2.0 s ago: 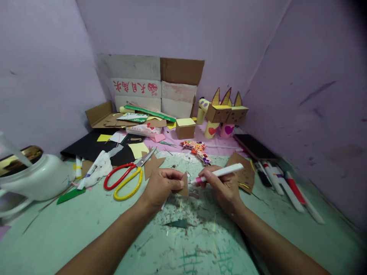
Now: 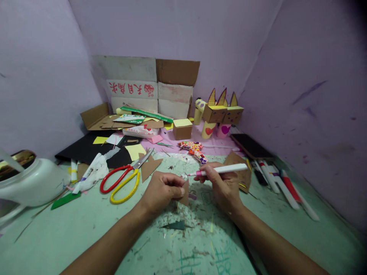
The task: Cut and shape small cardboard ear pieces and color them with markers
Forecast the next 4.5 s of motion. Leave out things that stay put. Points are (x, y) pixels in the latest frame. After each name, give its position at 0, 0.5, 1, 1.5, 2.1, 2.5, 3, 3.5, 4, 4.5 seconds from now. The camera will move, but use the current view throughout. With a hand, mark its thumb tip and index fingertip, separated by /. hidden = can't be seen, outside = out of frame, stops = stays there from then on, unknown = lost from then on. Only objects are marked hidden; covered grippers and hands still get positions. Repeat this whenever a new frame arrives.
white marker with pink tip: (220, 170) (218, 173) (218, 173) (219, 171) (206, 180) (209, 181) (211, 179) (208, 181) (209, 181) (217, 175)
small triangular cardboard ear: (185, 192) (183, 193) (183, 193) (183, 192) (183, 179) (185, 176) (182, 173) (184, 174) (184, 174) (186, 177)
left hand: (185, 191)/(187, 189) (185, 190)/(186, 188) (185, 190)/(186, 188) (185, 191)/(186, 189) (186, 184)/(185, 178) (188, 185)/(184, 186) (185, 181)/(180, 185) (185, 183)/(180, 186) stops
right hand: (206, 167)/(201, 172) (202, 170)/(198, 175) (204, 171)/(199, 177) (206, 167)/(201, 172) (187, 183)/(191, 173) (188, 179)/(194, 170) (198, 174)/(192, 173) (191, 179)/(188, 181) (191, 180)/(188, 183) (199, 172)/(195, 174)

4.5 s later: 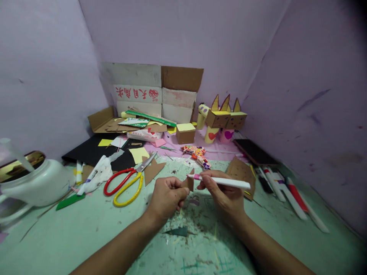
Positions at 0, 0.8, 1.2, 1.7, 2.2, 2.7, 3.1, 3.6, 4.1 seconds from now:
white marker with pink tip: (221, 181) (222, 182) (227, 179) (227, 179) (218, 185) (216, 185) (213, 185) (215, 183) (220, 181)
right hand: (203, 178)/(199, 179) (206, 177)/(202, 179) (209, 175)/(205, 175) (210, 173)/(206, 173) (201, 182)/(197, 184) (200, 182)/(196, 185) (198, 183)/(194, 187) (199, 180)/(196, 185) (201, 178)/(197, 182)

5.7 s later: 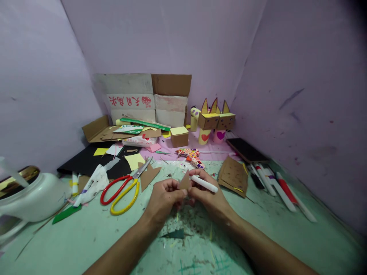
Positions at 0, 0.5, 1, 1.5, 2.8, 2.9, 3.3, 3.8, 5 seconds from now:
white marker with pink tip: (204, 183) (195, 191) (220, 207) (209, 212) (211, 214) (224, 207) (214, 203) (213, 203) (205, 194)
small triangular cardboard ear: (185, 183) (178, 202) (182, 205) (182, 205) (183, 206) (183, 206) (184, 205) (183, 206) (182, 203)
left hand: (188, 189)/(182, 190) (180, 192)/(179, 194) (179, 198)/(182, 198) (179, 200)/(183, 201) (181, 199)/(183, 200) (180, 199)/(183, 200) (181, 199)/(183, 199) (180, 199)/(183, 199) (181, 195)/(183, 196)
right hand: (187, 189)/(189, 176) (185, 197)/(183, 186) (199, 203)/(196, 204) (193, 213)/(188, 211) (195, 213)/(191, 216) (200, 205)/(199, 209) (197, 203)/(194, 204) (196, 204)/(193, 205) (189, 203)/(190, 183)

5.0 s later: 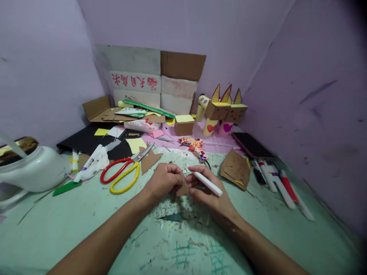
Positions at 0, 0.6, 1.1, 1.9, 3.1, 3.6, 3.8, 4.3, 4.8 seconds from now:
white marker with pink tip: (207, 183) (215, 180) (236, 184) (228, 192) (237, 186) (234, 186) (234, 187) (232, 189) (229, 192)
small triangular cardboard ear: (183, 189) (191, 179) (192, 180) stops
left hand: (183, 181)/(184, 183) (192, 185)/(188, 184) (192, 186)/(190, 185) (193, 187)/(198, 190) (192, 188)/(199, 185) (192, 188)/(200, 184) (191, 188)/(198, 185) stops
right hand: (190, 190)/(192, 171) (199, 176)/(203, 166) (216, 176)/(211, 176) (210, 184)/(204, 189) (218, 177)/(213, 178) (215, 179)/(209, 178) (215, 180)/(210, 180) (213, 180)/(208, 187) (211, 184)/(207, 193)

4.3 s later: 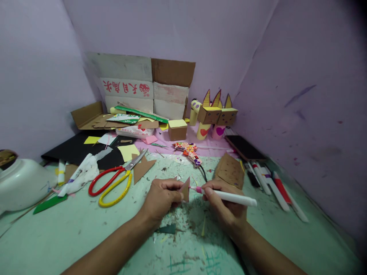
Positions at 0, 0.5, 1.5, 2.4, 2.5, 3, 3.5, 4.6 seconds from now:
white marker with pink tip: (225, 196) (222, 199) (194, 181) (198, 179) (197, 180) (194, 185) (215, 176) (201, 183)
small triangular cardboard ear: (185, 191) (185, 191) (172, 176) (176, 175) (174, 177) (175, 177) (176, 176) (178, 175)
left hand: (186, 196)/(191, 193) (184, 197)/(190, 195) (178, 185)/(176, 182) (162, 188)/(158, 188) (166, 184)/(164, 183) (176, 184)/(171, 183) (176, 182)/(173, 182) (178, 184)/(176, 184)
right hand: (206, 188)/(202, 195) (204, 192)/(200, 201) (177, 185)/(182, 171) (180, 183)/(187, 169) (179, 184)/(185, 170) (174, 185)/(181, 173) (201, 170)/(195, 167) (185, 180)/(181, 183)

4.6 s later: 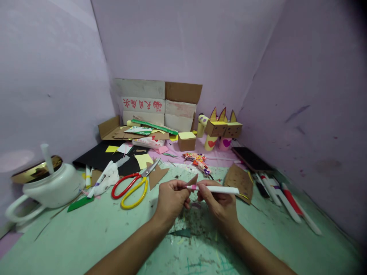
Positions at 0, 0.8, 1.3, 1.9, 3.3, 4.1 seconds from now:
white marker with pink tip: (214, 189) (213, 191) (226, 181) (213, 194) (214, 187) (215, 188)
small triangular cardboard ear: (193, 182) (193, 182) (186, 191) (186, 193) (190, 199) (193, 189)
left hand: (193, 189)/(190, 189) (195, 188)/(190, 188) (184, 187)/(184, 187) (183, 190)/(185, 190) (188, 193)/(189, 193) (169, 206)/(168, 208)
right hand: (200, 186)/(196, 188) (196, 189)/(198, 179) (209, 178)/(204, 175) (199, 193)/(194, 196) (198, 186)/(198, 178) (201, 182)/(202, 175)

